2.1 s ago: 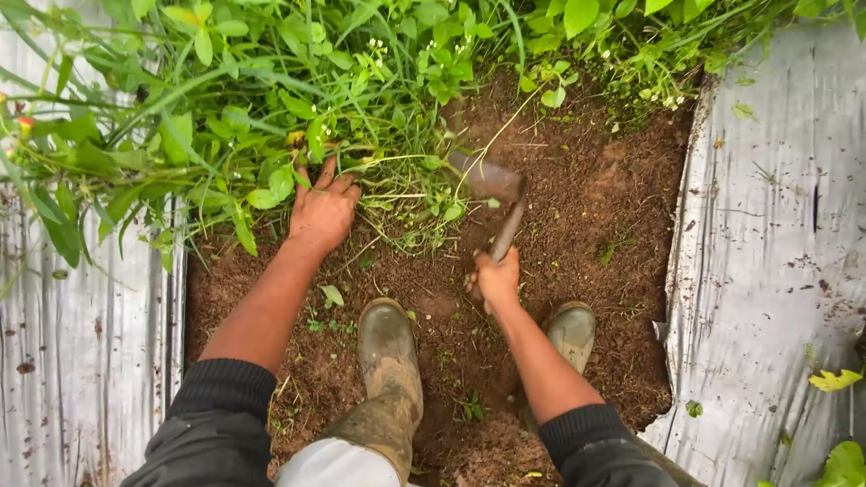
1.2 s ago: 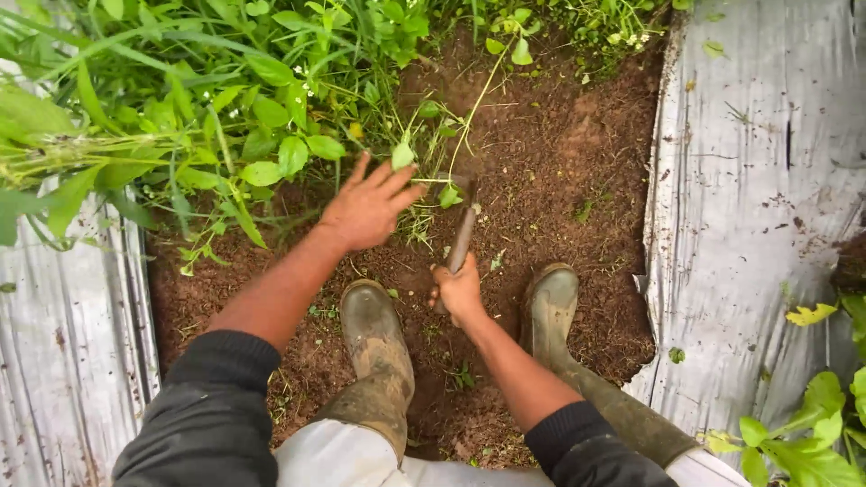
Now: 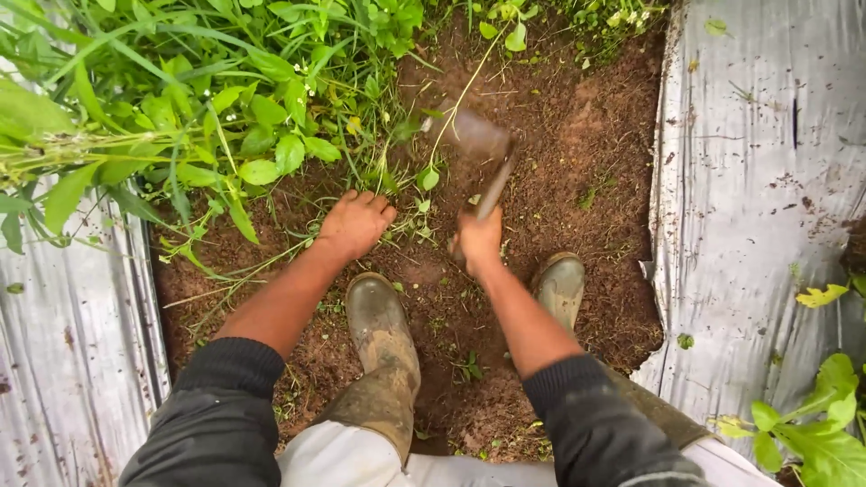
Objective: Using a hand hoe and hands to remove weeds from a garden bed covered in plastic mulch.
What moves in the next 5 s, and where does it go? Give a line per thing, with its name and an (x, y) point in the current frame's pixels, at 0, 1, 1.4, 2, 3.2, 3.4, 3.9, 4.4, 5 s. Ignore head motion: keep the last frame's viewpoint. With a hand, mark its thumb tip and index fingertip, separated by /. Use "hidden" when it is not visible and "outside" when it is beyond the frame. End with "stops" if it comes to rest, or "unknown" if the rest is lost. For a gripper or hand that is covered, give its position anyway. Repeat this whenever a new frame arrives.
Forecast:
hand hoe with wooden handle: (498, 165) (481, 162) (465, 144) (468, 173) (456, 125) (463, 104) (453, 124) (460, 118) (429, 117)
bunch of leafy green weeds: (257, 165) (237, 161) (225, 151) (208, 147) (213, 159) (214, 163) (218, 162) (220, 162) (229, 169)
left hand: (381, 223)/(382, 219) (334, 226)/(335, 222) (325, 212)/(328, 211) (296, 210)/(302, 203) (302, 220)/(299, 199) (303, 224)/(303, 203) (305, 220)/(304, 202) (307, 222)/(309, 204) (327, 236)/(342, 215)
right hand: (463, 214)/(471, 212) (441, 203)/(449, 199) (423, 193)/(441, 186) (440, 220)/(451, 215) (430, 185)/(441, 175) (422, 150)/(439, 144) (420, 178)/(434, 175) (438, 172)/(450, 166) (404, 164)/(415, 154)

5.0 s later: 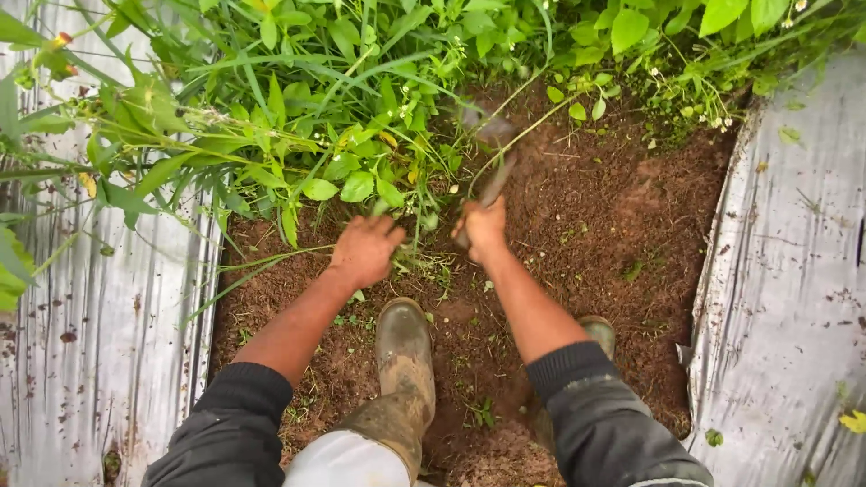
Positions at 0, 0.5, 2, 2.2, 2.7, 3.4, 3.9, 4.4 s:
hand hoe with wooden handle: (498, 165) (533, 215) (506, 165) (528, 141) (543, 162) (496, 237) (509, 209) (525, 204)
bunch of leafy green weeds: (311, 179) (325, 176) (317, 185) (317, 188) (317, 189) (305, 195) (301, 198) (290, 216)
left hand: (382, 254)/(399, 238) (409, 260)/(417, 255) (397, 203)/(403, 196) (397, 202)/(399, 200) (401, 201)/(399, 202) (385, 213)/(385, 216) (379, 217)/(378, 216) (351, 242)/(354, 245)
right hand: (466, 203)/(477, 196) (491, 244)/(502, 244) (477, 211)/(489, 208) (494, 182)/(503, 178) (497, 203)/(510, 199) (467, 278)/(477, 270) (478, 255)/(490, 248) (482, 234)/(492, 231)

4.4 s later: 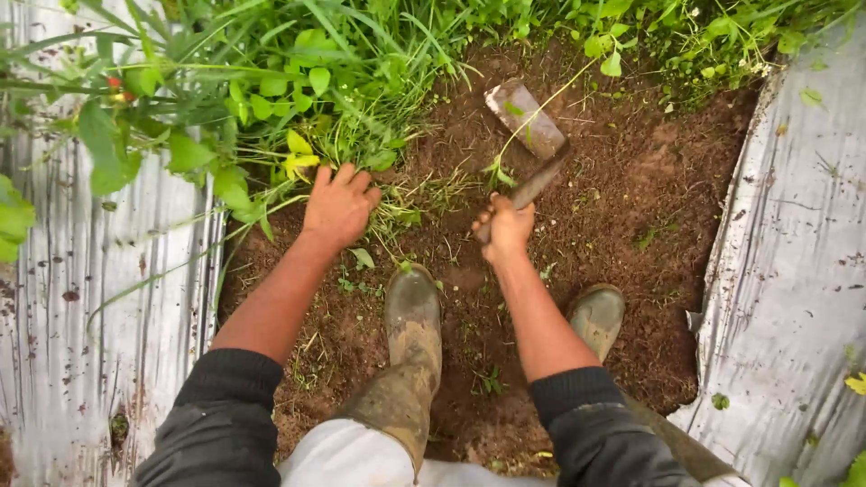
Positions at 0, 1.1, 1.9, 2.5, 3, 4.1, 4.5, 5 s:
hand hoe with wooden handle: (541, 165) (542, 236) (522, 218) (528, 244) (518, 257) (556, 255) stops
bunch of leafy green weeds: (298, 176) (323, 213) (294, 202) (310, 189) (363, 232) (356, 242) (290, 207) (338, 206)
left hand: (361, 205)/(364, 208) (381, 253)/(409, 229) (351, 241)/(357, 230) (355, 202)/(376, 181) (436, 227)/(443, 201) (416, 235)/(427, 216) (344, 193)/(358, 178) (385, 250)/(416, 252)
right hand: (496, 196)/(506, 194) (497, 266)/(508, 262) (475, 249)/(487, 247) (490, 279)/(501, 277) (477, 288)/(489, 286) (513, 279)/(524, 283) stops

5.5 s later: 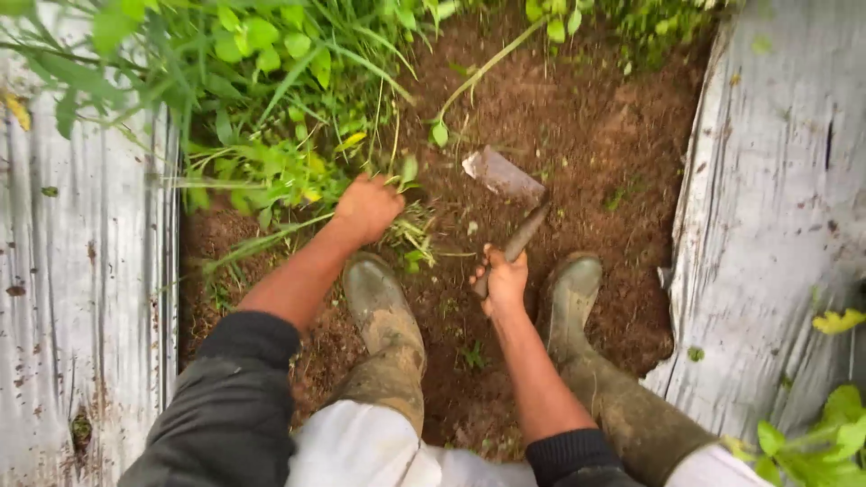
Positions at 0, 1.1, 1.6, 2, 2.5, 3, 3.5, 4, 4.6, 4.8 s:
hand hoe with wooden handle: (528, 212) (444, 137) (463, 139) (467, 120) (476, 107) (424, 158) (408, 179) (414, 196) (439, 133) (471, 117)
bunch of leafy green weeds: (311, 189) (217, 180) (209, 183) (207, 182) (205, 191) (205, 193) (239, 179) (269, 154) (244, 176) (240, 178)
left hand: (381, 214)/(390, 210) (289, 167)/(294, 165) (288, 166)/(290, 165) (284, 162)/(287, 163) (283, 168)/(284, 165) (283, 173)/(285, 166) (324, 193)/(371, 167) (334, 173)/(360, 157) (317, 181)/(317, 178) (315, 181)/(317, 179)
right hand: (488, 248)/(498, 249) (413, 183)/(422, 181) (437, 188)/(448, 181) (439, 171)/(450, 166) (435, 146)/(445, 143) (401, 206)/(409, 199) (385, 222)/(398, 219) (393, 241)/(404, 235) (412, 182)/(421, 174) (436, 163)/(446, 157)

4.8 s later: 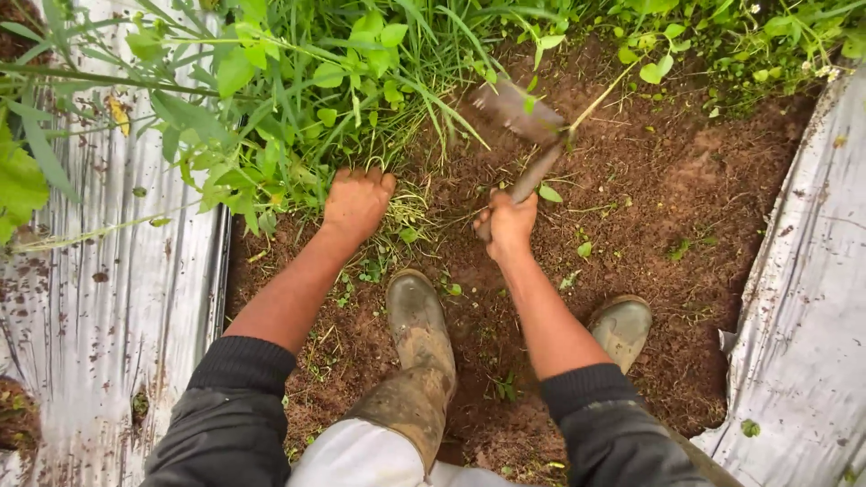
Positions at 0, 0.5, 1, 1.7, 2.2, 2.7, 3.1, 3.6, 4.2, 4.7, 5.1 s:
hand hoe with wooden handle: (539, 153) (518, 143) (512, 157) (499, 132) (516, 128) (522, 115) (510, 106) (512, 130) (519, 109) (500, 125) (503, 137)
bunch of leafy green weeds: (304, 187) (293, 190) (289, 189) (286, 194) stops
left hand: (373, 195)/(375, 194) (368, 191)/(370, 186) (363, 190)/(366, 184) (364, 188)/(367, 178) (361, 189)/(363, 180) (359, 196)/(363, 183) (353, 199)/(364, 181) (362, 200)/(366, 185) (356, 193)/(366, 175) (358, 195)/(363, 182) (363, 193)/(366, 183)
right hand: (496, 195)/(506, 189) (472, 182)/(484, 180) (478, 200)/(493, 195) (468, 179)/(477, 172) (482, 175)/(490, 170) (484, 163)/(496, 161) (473, 153)/(483, 150) (481, 181)/(493, 177) (477, 155)/(489, 154) (465, 177)/(473, 172) (468, 183)/(475, 181)

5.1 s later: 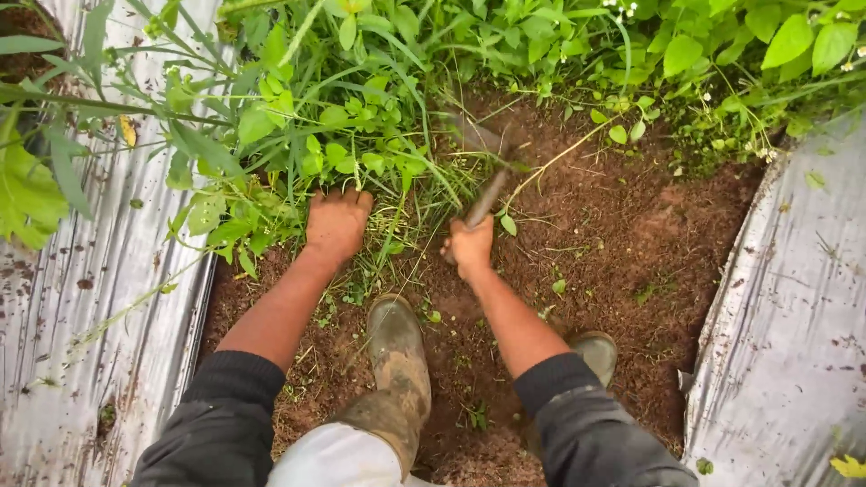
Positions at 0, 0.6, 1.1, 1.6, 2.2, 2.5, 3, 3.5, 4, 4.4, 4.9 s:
hand hoe with wooden handle: (491, 179) (534, 195) (475, 256) (495, 253) (495, 195) (495, 201) (515, 187) (524, 175) (480, 197) (484, 190) (500, 182)
bunch of leafy green weeds: (277, 216) (280, 214) (332, 200) (348, 186) (282, 215) (279, 216) (279, 218) (275, 223) (272, 221) (263, 221) (256, 227)
left hand: (356, 219)/(359, 211) (357, 215)/(361, 210) (426, 236)/(452, 234) (398, 233)/(421, 224) (361, 212)/(363, 203) (361, 209)/(363, 204) (356, 213)/(360, 206) (355, 214)/(358, 206) (350, 212)/(355, 203) (342, 210)/(346, 200) (334, 211)/(334, 205)
right hand: (456, 218)/(463, 216) (490, 230)/(500, 227) (439, 290)/(449, 285) (459, 284)/(471, 281) (468, 244)/(481, 236) (463, 241)/(475, 237) (478, 225)/(489, 221) (478, 203)/(490, 204) (448, 240)/(460, 234) (449, 232)/(462, 227) (467, 226)/(477, 218)

